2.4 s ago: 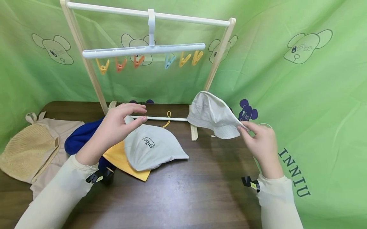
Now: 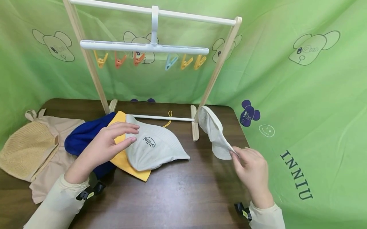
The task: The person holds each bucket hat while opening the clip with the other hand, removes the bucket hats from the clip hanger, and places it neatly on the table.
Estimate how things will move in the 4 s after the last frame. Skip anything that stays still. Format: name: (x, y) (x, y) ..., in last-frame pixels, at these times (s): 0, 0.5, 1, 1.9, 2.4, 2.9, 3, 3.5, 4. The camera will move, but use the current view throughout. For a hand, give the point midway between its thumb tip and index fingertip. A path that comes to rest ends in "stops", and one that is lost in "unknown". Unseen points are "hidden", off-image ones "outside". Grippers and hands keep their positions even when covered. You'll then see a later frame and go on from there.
off-white bucket hat: (214, 132) (209, 138) (201, 140) (196, 141) (194, 142) (194, 143) (194, 144) stops
right hand: (241, 150) (234, 155) (226, 157) (219, 162) (215, 165) (214, 167) (214, 167) (210, 172) (208, 178)

